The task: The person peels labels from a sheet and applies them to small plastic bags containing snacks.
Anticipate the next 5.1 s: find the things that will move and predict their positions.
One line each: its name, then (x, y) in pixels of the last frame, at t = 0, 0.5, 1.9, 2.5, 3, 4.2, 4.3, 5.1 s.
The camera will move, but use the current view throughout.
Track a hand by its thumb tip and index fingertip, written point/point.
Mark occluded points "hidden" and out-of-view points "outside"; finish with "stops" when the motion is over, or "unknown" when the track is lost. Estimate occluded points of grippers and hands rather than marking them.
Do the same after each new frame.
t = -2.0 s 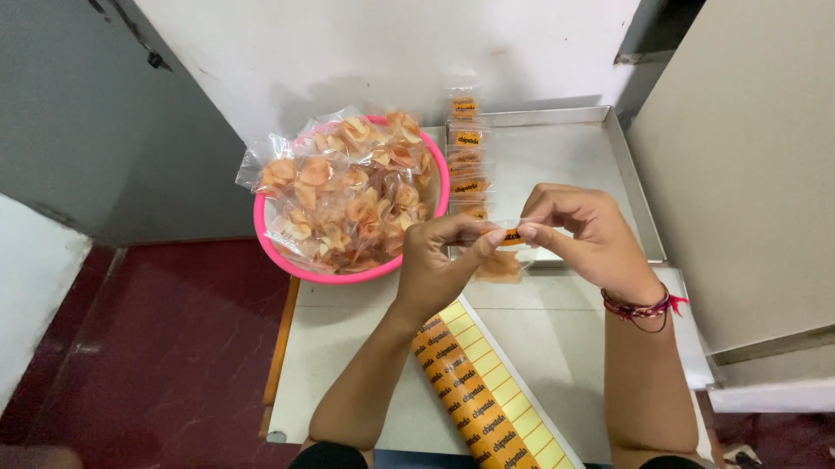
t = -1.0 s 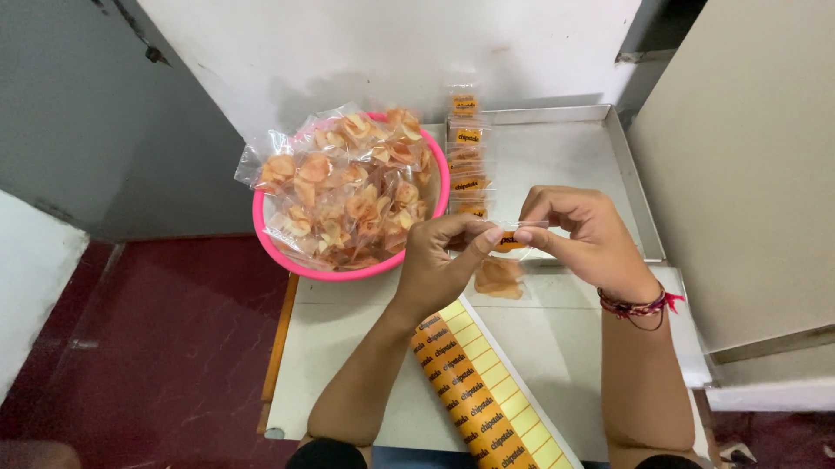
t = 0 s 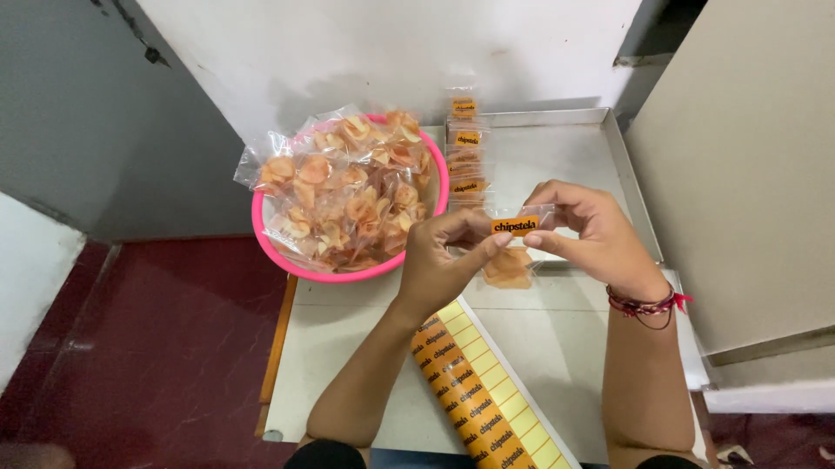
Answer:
right hand: (519, 235)/(523, 224) (519, 231)/(539, 242) (539, 222)/(538, 235) (522, 229)/(519, 240) (510, 245)/(514, 246) (523, 223)/(521, 213) (512, 234)/(515, 220) (532, 222)/(531, 240)

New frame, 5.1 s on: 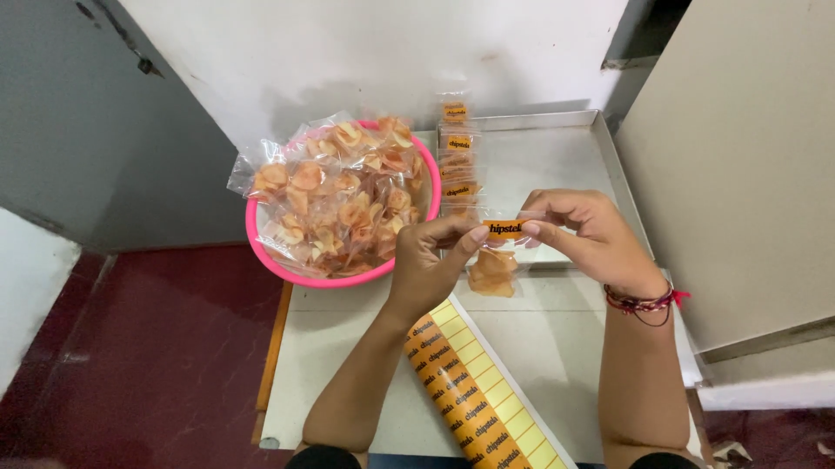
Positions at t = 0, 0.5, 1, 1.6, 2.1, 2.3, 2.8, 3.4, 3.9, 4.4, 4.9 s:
right hand: (521, 224)/(520, 242) (509, 234)/(516, 237) (507, 237)/(515, 239) (504, 239)/(516, 243) (515, 227)/(521, 235) (515, 225)/(519, 234) (509, 224)/(510, 226) (497, 230)/(501, 230) (500, 229)/(509, 230) (508, 230)/(513, 233) (515, 227)/(511, 234)

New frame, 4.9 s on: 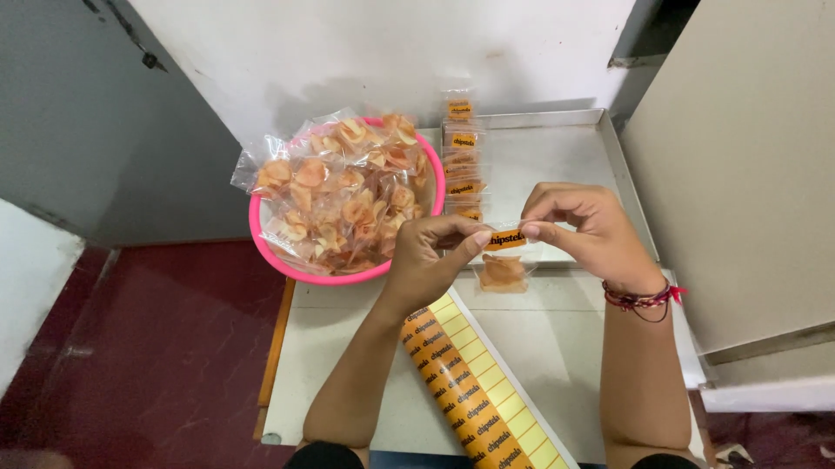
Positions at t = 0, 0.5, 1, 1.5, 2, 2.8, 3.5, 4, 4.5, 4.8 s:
small clear snack bag with orange label: (504, 261) (489, 240) (488, 236) (492, 238) (494, 219) (463, 233) (468, 244) stops
folded sheet of orange labels: (474, 386) (474, 386) (474, 386) (474, 386) (474, 386) (474, 386) (474, 386) (491, 424) (489, 425) (499, 437)
left hand: (488, 235)/(493, 235) (489, 230)/(485, 230) (488, 225)/(483, 230) (484, 223)/(485, 234) (451, 204)/(478, 197) (458, 217)/(451, 203) (461, 228)/(454, 210) (504, 278)/(480, 288) (439, 333)/(388, 305) (482, 361)/(407, 305)
right hand: (520, 226)/(517, 233) (518, 214)/(514, 217) (500, 225)/(509, 230) (510, 224)/(512, 227) (526, 196)/(525, 192) (483, 234)/(480, 229) (495, 259)/(503, 268) (465, 318)/(480, 311) (469, 318)/(469, 303) (478, 306)/(485, 282)

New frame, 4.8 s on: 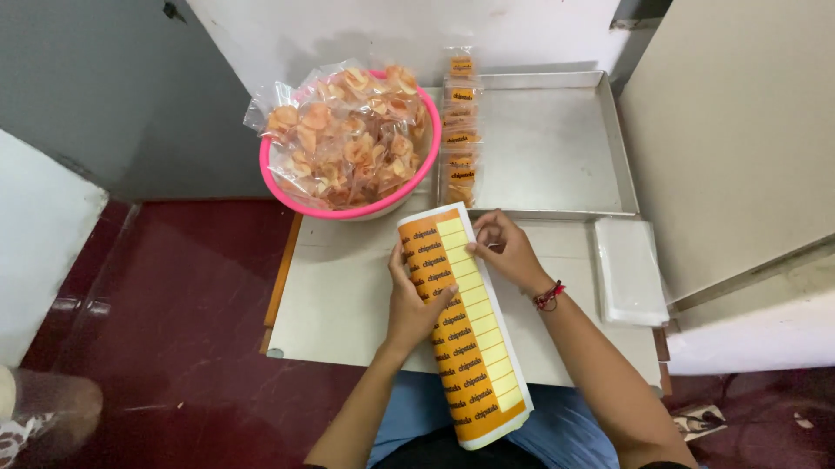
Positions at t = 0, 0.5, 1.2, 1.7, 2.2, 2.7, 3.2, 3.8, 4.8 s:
folded sheet of orange labels: (463, 323) (497, 240) (495, 224) (499, 212) (515, 202) (528, 199) (537, 197) (540, 197) (546, 195)
left hand: (463, 284)/(400, 237) (501, 208)/(462, 156) (477, 211)/(491, 186) (482, 225)/(496, 198) (488, 233)/(503, 210) (494, 239)/(508, 218) (497, 245)/(511, 224) (490, 262)/(513, 233) (485, 266)/(505, 241)
right hand: (468, 247)/(476, 226) (517, 211)/(517, 193) (528, 199)/(525, 193) (539, 191)/(536, 187) (557, 183)/(553, 176) (570, 180)/(568, 170) (585, 177)/(585, 166) (590, 177)/(592, 165) (596, 175)/(599, 167)

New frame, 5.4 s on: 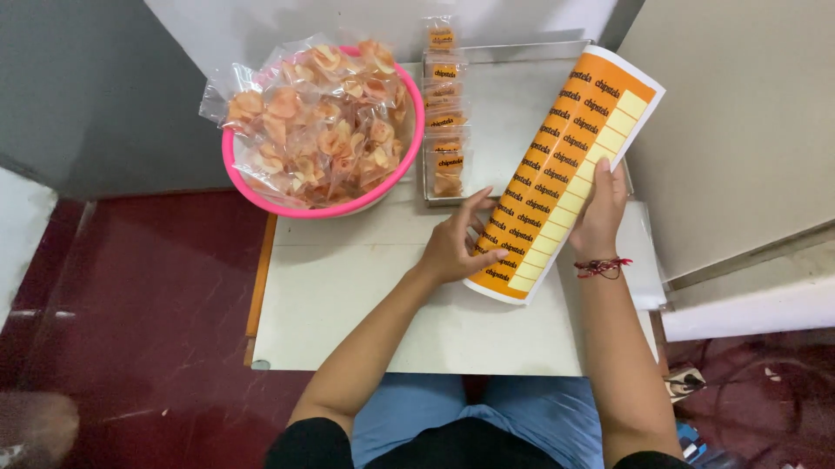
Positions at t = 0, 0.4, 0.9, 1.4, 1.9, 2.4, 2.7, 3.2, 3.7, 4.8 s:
folded sheet of orange labels: (561, 176) (522, 139) (474, 113) (512, 115) (528, 114) (541, 119) (548, 124) (565, 133) (569, 134) (559, 133)
left hand: (506, 256)/(488, 189) (492, 231)/(470, 180) (461, 205)/(424, 160) (498, 236)/(473, 180) (498, 233)/(486, 186) (489, 234)/(490, 191) (490, 231)/(487, 197) (491, 226)/(489, 205) (487, 224)/(489, 208) (479, 213)/(472, 202)
right hand: (607, 155)/(598, 140) (544, 179)/(543, 162) (491, 224)/(491, 197) (493, 216)/(500, 182) (486, 228)/(491, 183) (491, 227)/(489, 188) (492, 218)/(488, 193) (489, 216)/(489, 198) (490, 216)/(487, 205) (486, 217)/(480, 199)

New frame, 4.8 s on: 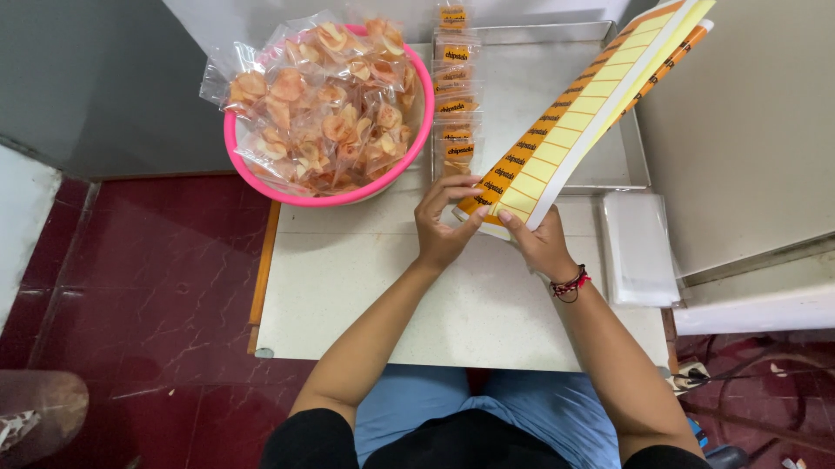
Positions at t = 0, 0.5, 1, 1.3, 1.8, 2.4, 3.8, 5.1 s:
folded sheet of orange labels: (577, 121) (570, 131) (575, 120) (586, 83) (466, 234) (443, 287) stops
single orange chipstela sticker: (475, 203) (465, 195) (453, 189) (461, 211) (539, 317) (502, 240) (490, 237) (507, 200)
left hand: (489, 205)/(482, 193) (470, 192)/(465, 200) (435, 185)/(439, 192) (471, 235)/(467, 222) (546, 331)/(539, 319) (502, 265)/(504, 268) (491, 267)/(489, 262) (374, 169)/(359, 158)
right hand: (496, 209)/(490, 190) (496, 210)/(488, 195) (499, 208)/(509, 177) (527, 211)/(544, 177) (563, 293)/(569, 290) (529, 243)/(527, 230) (506, 238)/(507, 240) (519, 203)/(519, 204)

